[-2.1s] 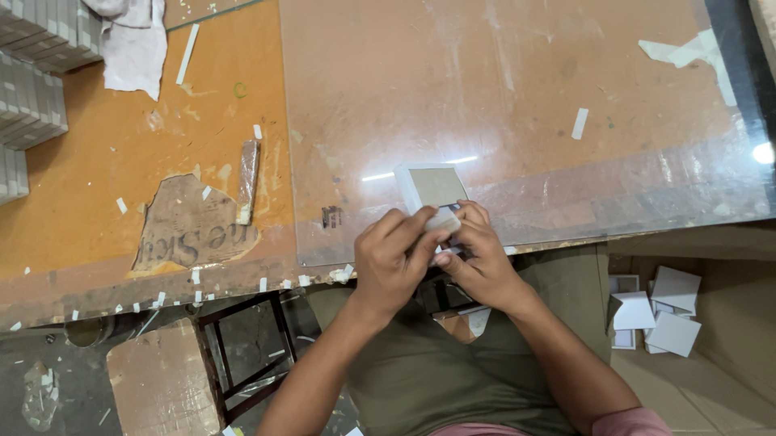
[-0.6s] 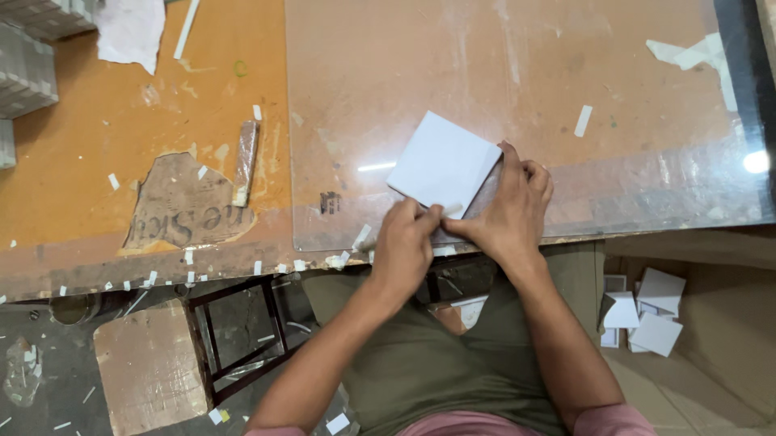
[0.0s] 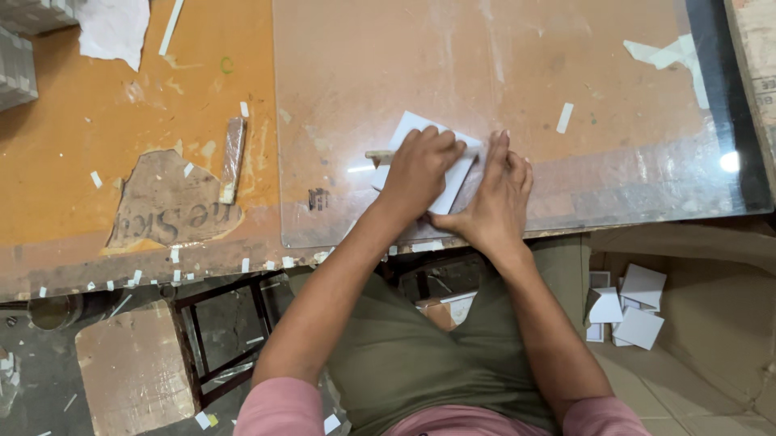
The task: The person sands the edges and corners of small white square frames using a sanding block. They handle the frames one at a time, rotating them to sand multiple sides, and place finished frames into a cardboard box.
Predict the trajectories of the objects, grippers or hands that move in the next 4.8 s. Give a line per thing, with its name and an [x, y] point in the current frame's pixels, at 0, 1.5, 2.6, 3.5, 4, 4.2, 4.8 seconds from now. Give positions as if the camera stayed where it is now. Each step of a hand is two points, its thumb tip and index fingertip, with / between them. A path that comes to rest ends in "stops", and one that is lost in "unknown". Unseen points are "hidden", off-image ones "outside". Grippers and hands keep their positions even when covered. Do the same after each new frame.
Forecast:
flat sanding block: [418, 155] [420, 179] [373, 209] [364, 158] stops
small white square frame: [429, 165] [422, 159] [684, 265] hidden hidden hidden hidden
small white square frame: hidden hidden hidden outside outside outside [426, 110]
left hand: [446, 160]/[464, 147] [441, 179]/[456, 159] [382, 208]/[385, 185] [383, 156]/[377, 124] [378, 150]/[374, 124] [380, 144]/[374, 123] [380, 144]/[377, 131]
right hand: [435, 219]/[505, 132] [437, 200]/[494, 129] [668, 320]/[739, 289] outside outside [435, 8]/outside [406, 185]/[418, 104]

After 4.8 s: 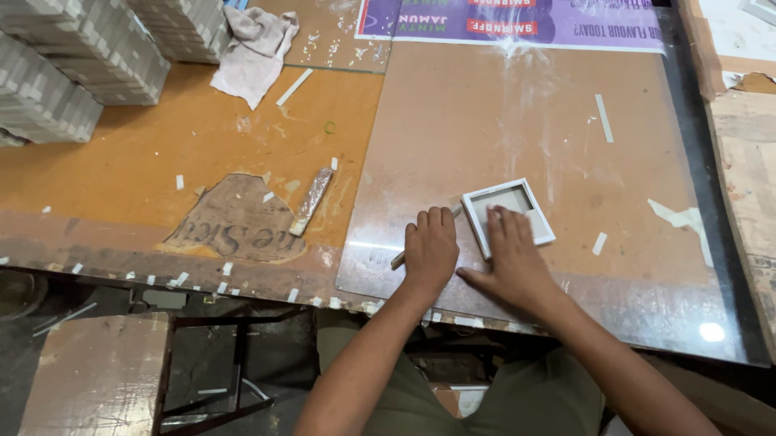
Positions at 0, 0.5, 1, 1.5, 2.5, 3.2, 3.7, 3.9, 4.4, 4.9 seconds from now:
flat sanding block: [427, 239] [421, 237] [504, 312] [483, 267] [461, 278] [462, 266] [478, 273] [465, 232] [495, 229] [516, 299]
small white square frame: [508, 218] [525, 257] [500, 271] [493, 264] [470, 260] [481, 265] [497, 264] [503, 265] [507, 278] [531, 250]
left hand: [443, 230]/[445, 219] [442, 229]/[450, 206] [504, 310]/[530, 290] [497, 269]/[498, 243] [494, 276]/[498, 266] [476, 273]/[469, 252] [490, 273]/[493, 259] [499, 229]/[500, 212] [524, 237]/[521, 214] [537, 322]/[538, 284]
right hand: [460, 271]/[489, 210] [551, 280]/[526, 246] [509, 315]/[494, 267] [477, 311]/[486, 270] [480, 293]/[466, 265] [459, 316]/[469, 269] [499, 304]/[491, 260] [506, 302]/[504, 261] [506, 310]/[515, 278] [481, 298]/[527, 261]

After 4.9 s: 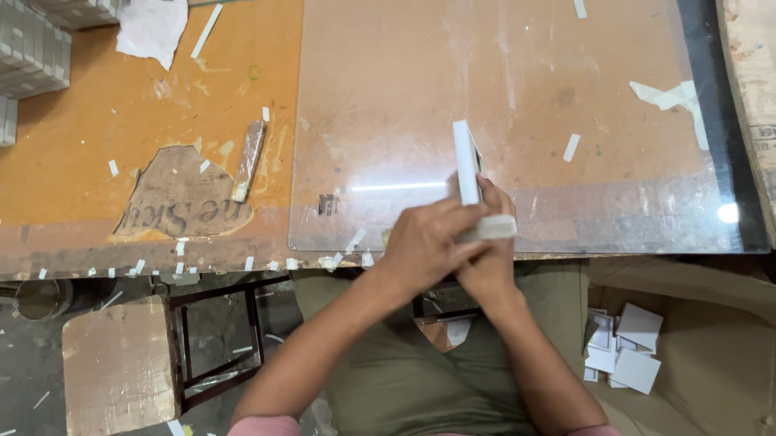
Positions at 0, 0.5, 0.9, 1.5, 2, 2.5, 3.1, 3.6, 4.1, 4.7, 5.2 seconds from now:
flat sanding block: [467, 230] [466, 218] [415, 135] [456, 286] [430, 232] [420, 225] [433, 175] [412, 237] [440, 170] [412, 174] [402, 128]
small white square frame: [468, 173] [463, 170] [461, 182] [457, 187] [453, 211] [463, 228] [462, 215] [456, 209] [497, 219] [769, 360] hidden
left hand: [492, 250]/[488, 209] [490, 213]/[487, 190] [438, 120]/[431, 108] [491, 302]/[493, 287] [446, 241]/[449, 208] [450, 210]/[455, 183] [461, 169]/[468, 160] [436, 231]/[444, 220] [457, 172]/[462, 158] [437, 178]/[441, 160] [418, 117]/[418, 105]
right hand: [440, 235]/[479, 185] [466, 216]/[479, 183] [463, 211]/[474, 181] [457, 217]/[472, 187] [441, 270]/[453, 224] [461, 255]/[464, 225] [447, 263]/[515, 185] [451, 252]/[508, 186] [566, 234]/[481, 210] outside/[694, 327] [474, 56]/[518, 2]

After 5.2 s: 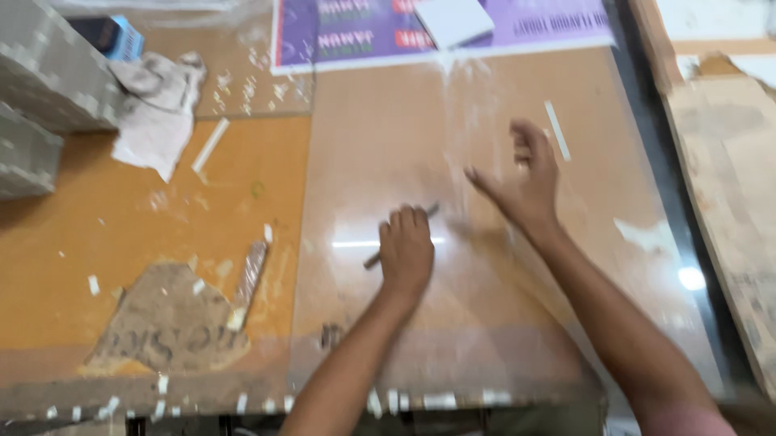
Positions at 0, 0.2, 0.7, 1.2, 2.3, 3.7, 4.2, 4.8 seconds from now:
flat sanding block: [403, 236] [397, 236] [400, 246] [397, 306] [529, 419] [432, 335] [476, 355] [503, 385]
small white square frame: [455, 18] [447, 3] [473, 43] [501, 345] [504, 370] [501, 375] [480, 365] [487, 327]
left hand: [419, 228]/[419, 215] [413, 235]/[415, 226] [417, 242]/[419, 233] [412, 289]/[409, 278] [533, 424]/[559, 395] [473, 312]/[472, 287] [509, 369]/[491, 335] [503, 382]/[515, 361]
right hand: [475, 176]/[516, 133] [419, 58]/outside [494, 49]/[468, 56] [504, 336]/[496, 307] [514, 363]/[511, 342] [501, 348]/[500, 327] [467, 377]/[473, 331] [472, 344]/[476, 312]

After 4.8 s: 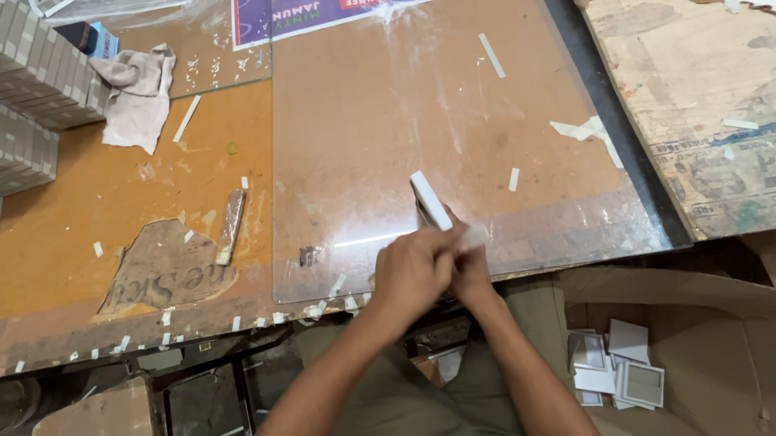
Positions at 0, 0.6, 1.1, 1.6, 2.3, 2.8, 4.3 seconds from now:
flat sanding block: [449, 248] [390, 195] [413, 212] [455, 286] [420, 256] [355, 197] [308, 254]
small white square frame: [432, 208] [436, 224] [447, 249] [432, 224] [413, 237] [412, 254] [654, 362]
left hand: [447, 244]/[456, 228] [395, 201]/[389, 181] [442, 215]/[422, 197] [493, 283]/[472, 241] [430, 258]/[419, 211] [357, 197]/[357, 180] [316, 231]/[313, 232]
right hand: [434, 248]/[433, 219] [460, 236]/[448, 208] [445, 264]/[444, 225] [465, 260]/[443, 225] [424, 267]/[417, 238] [417, 264]/[466, 209] [541, 284]/[574, 242]

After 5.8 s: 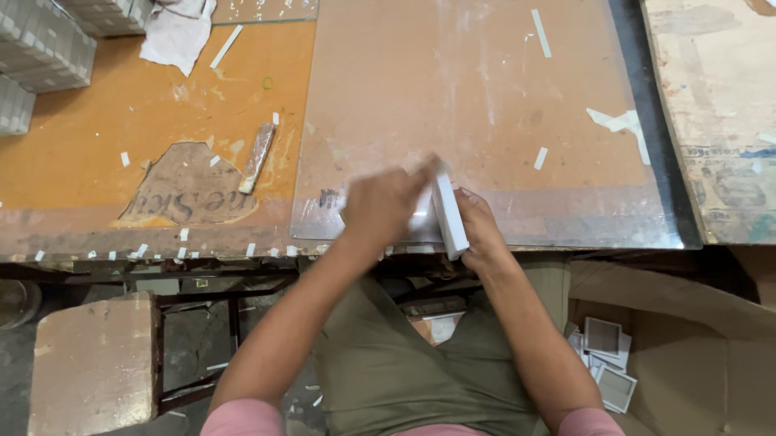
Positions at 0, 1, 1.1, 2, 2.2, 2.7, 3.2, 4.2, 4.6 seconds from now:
flat sanding block: [394, 188] [409, 203] [407, 202] [365, 185] [365, 149] [406, 214] [421, 254] [337, 154] [401, 162]
small white square frame: [447, 216] [432, 197] [427, 201] [414, 198] [424, 197] [428, 179] [438, 202] [428, 201] [455, 185]
left hand: [418, 181]/[434, 156] [418, 198]/[440, 175] [422, 203]/[437, 180] [390, 173]/[397, 149] [385, 139]/[385, 128] [427, 222]/[412, 172] [439, 259]/[425, 217] [361, 144]/[357, 147] [417, 160]/[423, 155]
right hand: [455, 184]/[439, 197] [436, 200]/[425, 205] [433, 203]/[421, 205] [412, 239]/[420, 229] [450, 236]/[433, 220] [424, 255]/[418, 218] [458, 215]/[441, 207] [443, 224]/[428, 204] [437, 235]/[521, 175]

